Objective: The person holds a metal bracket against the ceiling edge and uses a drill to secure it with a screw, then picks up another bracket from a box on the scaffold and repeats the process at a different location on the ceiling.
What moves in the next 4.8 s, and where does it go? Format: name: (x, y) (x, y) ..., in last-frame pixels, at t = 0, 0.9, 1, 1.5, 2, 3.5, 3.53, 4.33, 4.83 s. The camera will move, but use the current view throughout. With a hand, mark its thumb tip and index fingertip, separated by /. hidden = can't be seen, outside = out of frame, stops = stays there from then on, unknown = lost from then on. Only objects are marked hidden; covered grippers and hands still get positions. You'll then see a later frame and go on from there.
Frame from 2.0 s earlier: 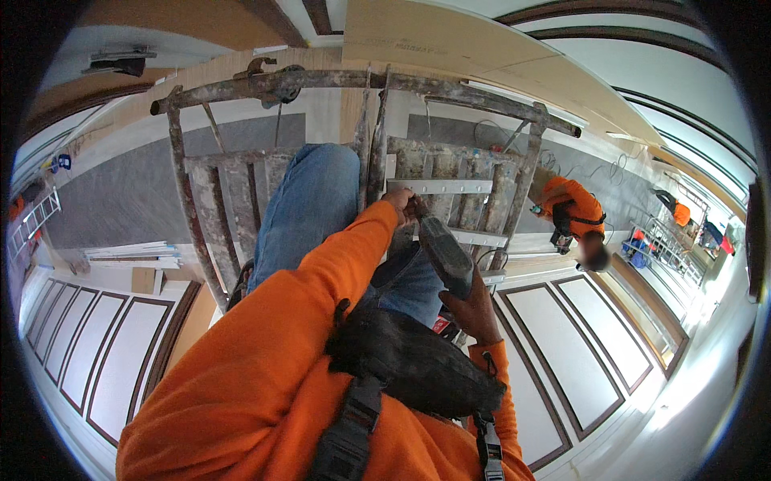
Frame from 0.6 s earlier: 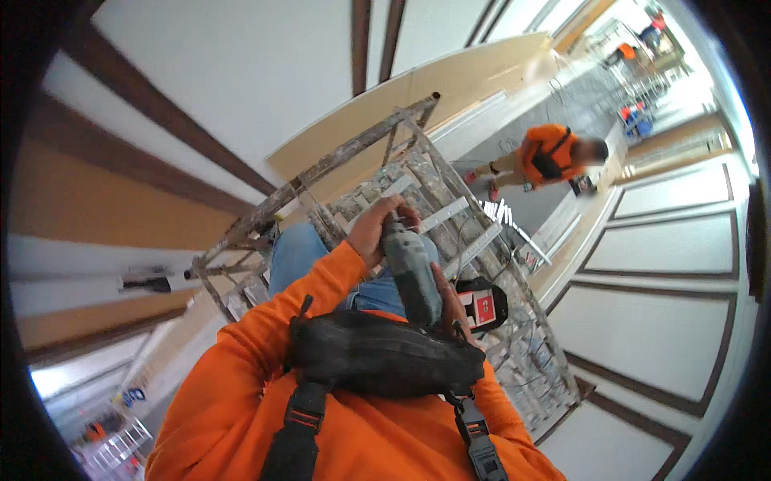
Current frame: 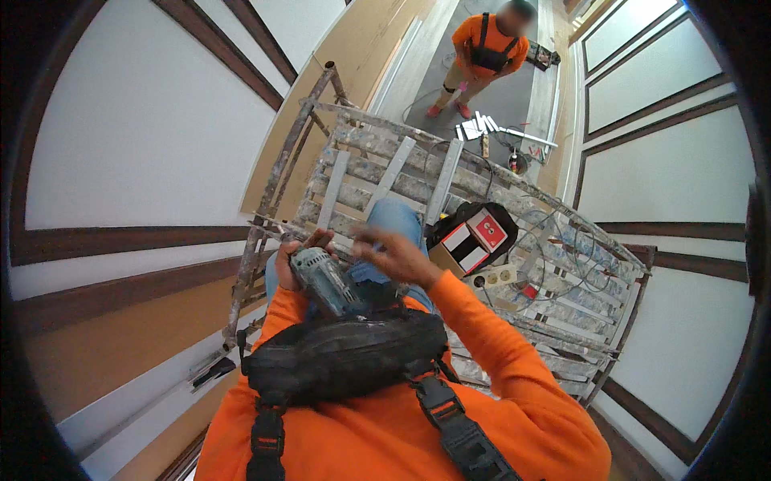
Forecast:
teal corded drill: (328, 284) (340, 265) (338, 269) (324, 274) (323, 276) (323, 277) (323, 278) (337, 268) (348, 251)
left hand: (292, 241)/(322, 229) (318, 216)/(355, 202) (312, 219)/(349, 206) (292, 230)/(321, 219) (291, 233)/(319, 222) (293, 236)/(319, 229) (294, 237)/(320, 229) (308, 225)/(340, 213) (322, 215)/(346, 213)
right hand: (354, 265)/(346, 239) (387, 203)/(394, 205) (431, 207)/(437, 212) (487, 247)/(486, 247) (477, 232)/(479, 226) (457, 248)/(461, 245) (459, 248)/(463, 245) (363, 235)/(364, 230) (357, 287)/(358, 229)

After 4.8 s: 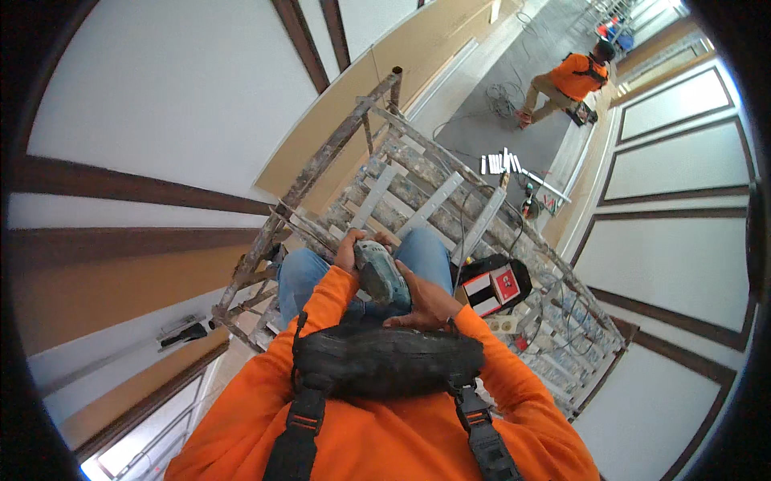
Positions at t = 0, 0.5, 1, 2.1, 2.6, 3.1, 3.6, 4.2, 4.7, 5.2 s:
teal corded drill: (381, 277) (442, 248) (479, 186) (629, 112) (330, 236) (319, 279) (296, 287) (291, 288) (298, 291) (332, 279)
short silver metal bracket: (373, 197) (373, 197) (376, 193) (359, 171) (331, 131) (300, 192) (298, 222) (301, 216) (294, 222) (292, 223)
stack of silver metal channels: (481, 225) (481, 225) (481, 225) (481, 225) (481, 225) (481, 225) (480, 216) (495, 310) (441, 369) hidden
left hand: (359, 230)/(384, 235) (358, 234)/(360, 236) (383, 218)/(367, 199) (366, 163)/(370, 169) (252, 142)/(326, 151) (275, 197)/(299, 213) (270, 230)/(293, 244) (271, 225)/(292, 241) (278, 232)/(298, 247) (296, 211)/(309, 221)
right hand: (388, 318)/(398, 259) (452, 274)/(444, 267) (483, 232)/(482, 209) (602, 144)/(595, 129) (356, 295)/(374, 215) (350, 323)/(349, 257) (462, 219)/(483, 224) (478, 326)/(493, 318) (437, 369)/(458, 365) (357, 323)/(360, 278)

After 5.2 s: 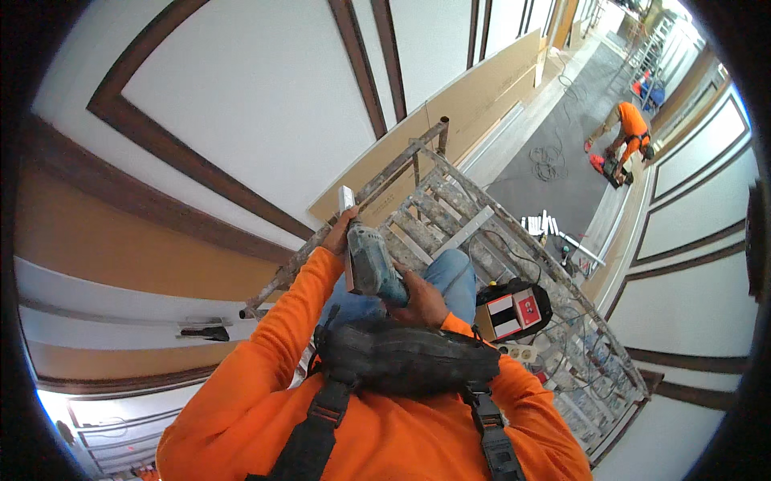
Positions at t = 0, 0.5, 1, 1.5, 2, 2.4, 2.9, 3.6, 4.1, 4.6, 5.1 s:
teal corded drill: (371, 265) (477, 239) (488, 278) (504, 268) (478, 237) (475, 235) (471, 240) (465, 256) (453, 266) (441, 274) (436, 277)
short silver metal bracket: (347, 210) (357, 230) (393, 228) (419, 236) (411, 230) stops
left hand: (351, 205)/(360, 218) (358, 255)/(346, 235) (398, 247)/(386, 232) (426, 243)/(419, 228) (429, 225)/(433, 225) (437, 229)/(443, 229) (438, 232)/(444, 232) (428, 222)/(435, 225) (434, 226)/(439, 228) (432, 239)/(434, 238) (429, 238)/(434, 238)
right hand: (386, 303)/(396, 266) (502, 286)/(490, 270) (502, 315)/(499, 309) (509, 297)/(512, 301) (485, 262)/(489, 270) (480, 263)/(483, 270) (469, 267)/(477, 272) (456, 277)/(462, 276) (444, 282)/(462, 260) (431, 290)/(457, 259) (427, 296)/(454, 264)

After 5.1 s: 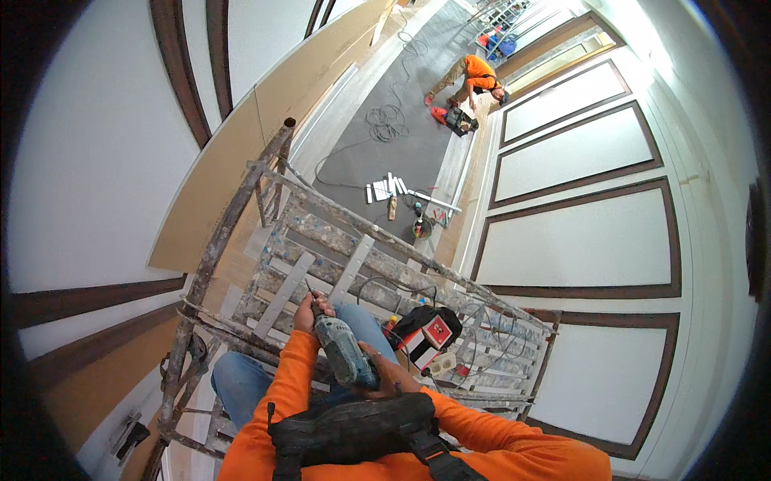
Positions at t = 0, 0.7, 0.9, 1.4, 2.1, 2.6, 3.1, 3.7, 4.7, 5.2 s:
teal corded drill: (343, 350) (347, 344) (357, 337) (335, 359) (286, 377) (278, 376) (269, 374) (270, 385) (279, 358) (266, 363)
small black screw: (308, 286) hidden hidden hidden (273, 307) (274, 308) hidden hidden hidden hidden
left hand: (306, 291)/(314, 293) (306, 299)/(312, 303) (310, 298)/(316, 298) (302, 302)/(305, 301) (268, 314)/(273, 311) (266, 315)/(269, 312) (263, 309)/(268, 310) (250, 321)/(256, 329) (230, 327)/(241, 335) (213, 339)/(228, 345)
right hand: (357, 391)/(364, 341) (367, 384)/(370, 338) (369, 379)/(372, 336) (352, 396)/(353, 348) (455, 268)/(464, 256) (393, 288)/(394, 284) (374, 378)/(370, 362) (440, 366)/(441, 362) (497, 130)/(526, 107) (322, 208)/(333, 160)

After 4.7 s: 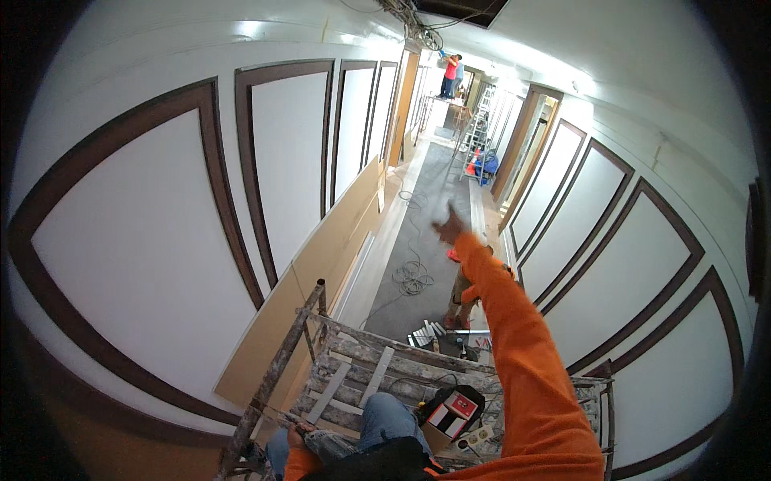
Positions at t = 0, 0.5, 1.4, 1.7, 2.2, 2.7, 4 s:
teal corded drill: (328, 445) (315, 445) hidden hidden hidden (346, 422) (394, 379)
left hand: (286, 420)/(294, 425) (271, 423)/(284, 427) (274, 393)/(285, 396) (275, 391)/(286, 392) (281, 401)/(290, 399) (304, 423)/(310, 418) (363, 383)/(370, 378)
right hand: (426, 241)/(444, 218) (337, 310)/(341, 288) (336, 363)/(336, 345) (332, 365)/(332, 350) (330, 378)/(329, 365) (314, 431)/(312, 419) (386, 393)/(392, 388)

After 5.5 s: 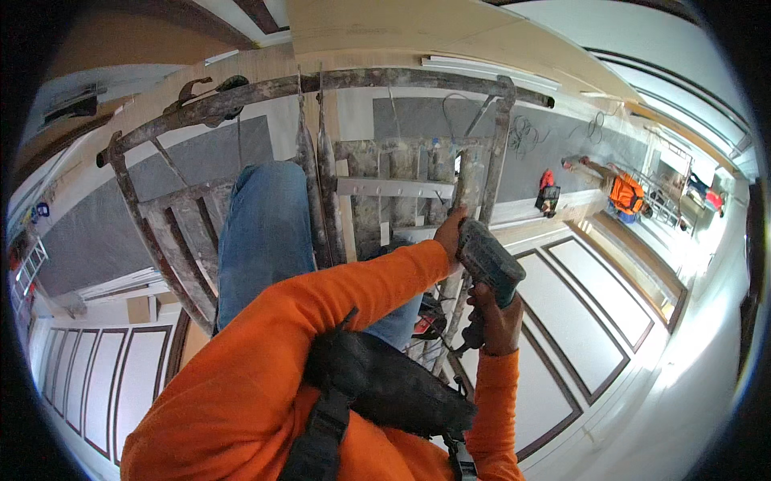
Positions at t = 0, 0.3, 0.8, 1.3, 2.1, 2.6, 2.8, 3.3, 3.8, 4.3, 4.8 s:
teal corded drill: (489, 261) (494, 257) (497, 256) (495, 254) (495, 250) (493, 249) (492, 250) (492, 247) (489, 247) (484, 258) (342, 265)
left hand: (461, 201)/(478, 219) (468, 202)/(484, 220) (474, 202)/(485, 219) (471, 199)/(483, 218) (469, 197)/(481, 218) (469, 197)/(480, 216) (471, 198)/(481, 214) (467, 193)/(479, 210) (468, 193)/(480, 210) (466, 202)/(476, 222) (371, 200)/(375, 227)
right hand: (480, 286)/(484, 280) (485, 283)/(487, 279) (489, 281)/(490, 278) (487, 278)/(488, 277) (486, 274)/(488, 274) (484, 275)/(487, 271) (485, 274)/(487, 273) (483, 272)/(486, 269) (482, 272)/(485, 267) (479, 288)/(481, 279) (392, 343)/(412, 311)

